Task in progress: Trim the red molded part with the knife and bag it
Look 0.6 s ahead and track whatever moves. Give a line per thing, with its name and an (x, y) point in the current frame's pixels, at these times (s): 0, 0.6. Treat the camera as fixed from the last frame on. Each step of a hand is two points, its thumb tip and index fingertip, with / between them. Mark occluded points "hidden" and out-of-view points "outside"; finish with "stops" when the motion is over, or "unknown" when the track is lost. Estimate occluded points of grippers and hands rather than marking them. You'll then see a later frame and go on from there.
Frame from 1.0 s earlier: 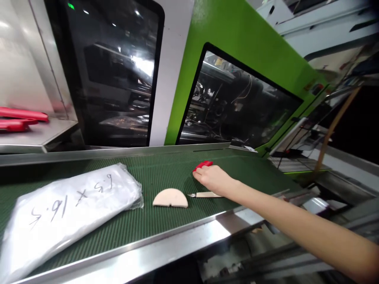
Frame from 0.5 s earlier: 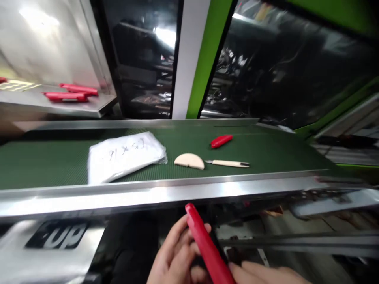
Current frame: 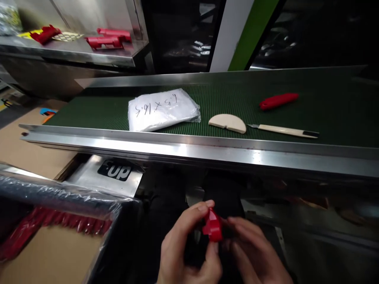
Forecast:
red molded plastic part: (213, 226) (218, 236)
left hand: (207, 238)/(205, 212) (204, 245)/(210, 219)

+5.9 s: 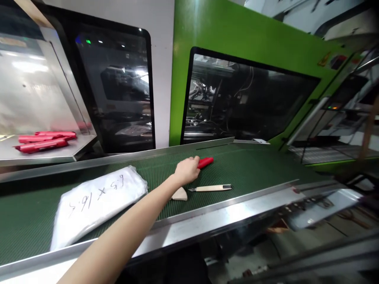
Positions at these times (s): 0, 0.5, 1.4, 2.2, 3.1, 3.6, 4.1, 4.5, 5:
red molded plastic part: (204, 163) outside outside outside outside outside outside hidden hidden
cream-handled trimming knife: (210, 188) (210, 188) (210, 188) (210, 188) (210, 188) (209, 191) (210, 245) outside outside
left hand: (205, 169)/(201, 164) outside outside outside outside unknown

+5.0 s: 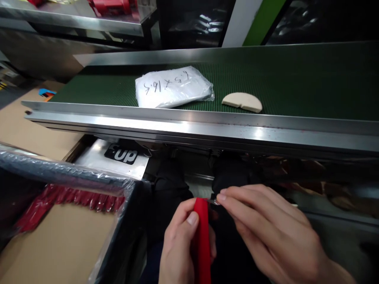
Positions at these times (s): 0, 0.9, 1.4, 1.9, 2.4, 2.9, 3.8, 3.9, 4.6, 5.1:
red molded plastic part: (203, 239) (200, 239) (190, 226) (185, 218) (199, 225) (179, 220) (183, 216) (185, 214) (200, 236) (208, 237)
cream-handled trimming knife: (249, 204) (243, 217) (242, 241) (239, 223) (235, 203) (228, 192) (235, 188) (235, 186) (247, 205) (256, 209)
left hand: (194, 207)/(210, 208) (193, 202)/(203, 199) (184, 190)/(198, 192) (184, 187)/(190, 185) (225, 230)/(210, 220) (202, 207)/(193, 200) (205, 203)/(195, 198) (206, 207)/(198, 201) (210, 219)/(218, 217) (220, 226)/(226, 217)
right hand: (243, 216)/(219, 204) (240, 226)/(214, 211) (233, 254)/(209, 241) unknown

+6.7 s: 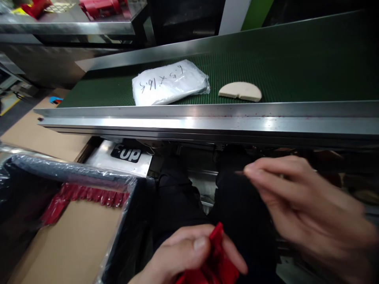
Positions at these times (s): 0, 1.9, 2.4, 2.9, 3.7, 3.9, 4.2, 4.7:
red molded plastic part: (212, 260) (177, 196) (174, 193) (164, 198) (178, 184) (188, 184) (192, 185) (192, 182)
cream-handled trimming knife: (272, 177) (231, 228) (238, 222) (312, 72) (306, 95) stops
left hand: (205, 222)/(238, 265) (165, 167)/(182, 157) (165, 167)/(179, 159) (156, 173)/(163, 165) (148, 183)/(158, 180) (161, 193)/(166, 184) (164, 194)/(167, 186) (165, 187)/(172, 186)
right hand: (260, 194)/(241, 184) (211, 239)/(191, 235) (226, 232)/(200, 227) (299, 73)/(281, 71) (221, 203)/(207, 191) (229, 191)/(219, 179) (233, 184)/(225, 171) (225, 173)/(218, 169)

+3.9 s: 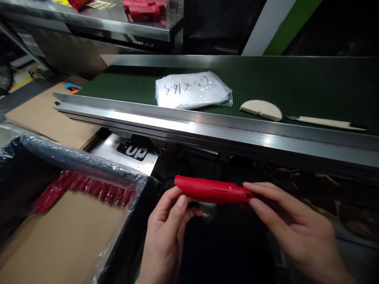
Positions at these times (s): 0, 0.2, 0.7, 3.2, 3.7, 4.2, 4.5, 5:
red molded plastic part: (212, 190) (216, 191) (212, 188) (173, 165) (191, 188) (222, 202) (238, 194) (245, 206)
small clear plastic bag: hidden hidden hidden (202, 121) (218, 181) (236, 245) (224, 215) (218, 206)
left hand: (184, 195)/(188, 186) (188, 196)/(189, 189) (186, 190)/(192, 189) (204, 156)/(187, 149) (205, 184)/(202, 176) (214, 205)/(222, 175) (208, 202)/(214, 185) (211, 187)/(211, 188)
right hand: (253, 202)/(246, 189) (257, 196)/(249, 182) (247, 184)/(238, 179) (201, 115)/(205, 130) (227, 175)/(230, 190) (230, 216)/(224, 208) (272, 207)/(268, 203) (277, 239)/(269, 235)

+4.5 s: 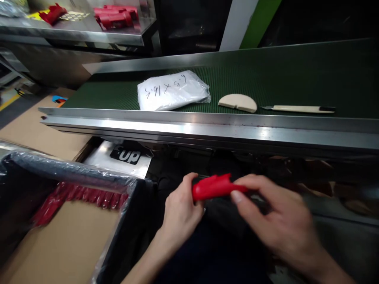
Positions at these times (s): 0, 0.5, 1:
red molded plastic part: (217, 187) (220, 198) (209, 198)
small clear plastic bag: (208, 208) (203, 200) (207, 193)
left hand: (194, 198)/(199, 181) (196, 183)/(197, 184) (193, 184)/(198, 180)
right hand: (240, 195)/(235, 192) (247, 224)/(238, 221) (238, 219)/(219, 212)

